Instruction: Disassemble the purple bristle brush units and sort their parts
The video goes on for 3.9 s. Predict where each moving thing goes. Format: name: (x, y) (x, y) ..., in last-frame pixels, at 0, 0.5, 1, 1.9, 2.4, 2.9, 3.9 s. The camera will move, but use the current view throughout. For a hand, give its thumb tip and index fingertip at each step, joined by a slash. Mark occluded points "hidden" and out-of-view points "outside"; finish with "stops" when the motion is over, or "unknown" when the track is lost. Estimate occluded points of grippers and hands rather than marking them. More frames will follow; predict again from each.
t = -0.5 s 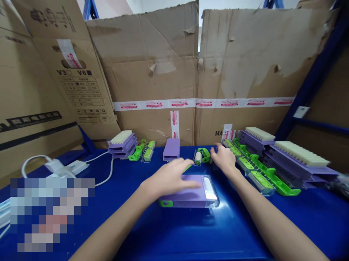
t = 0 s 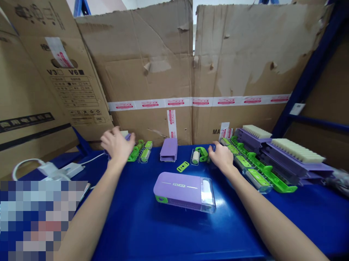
purple brush housing: (169, 149) (169, 149) (169, 149) (171, 149) (136, 158) (111, 175) (104, 173)
left hand: (135, 134)/(119, 129) (128, 148)/(107, 140) (131, 149)/(109, 140) (181, 149)/(168, 142) (142, 155)/(135, 144) (116, 174)/(105, 167) (155, 155)/(149, 146)
right hand: (210, 147)/(213, 143) (210, 147)/(212, 144) (210, 147)/(212, 145) (209, 148)/(211, 145) (209, 148)/(211, 145) (209, 148)/(211, 145) (205, 153)/(205, 148)

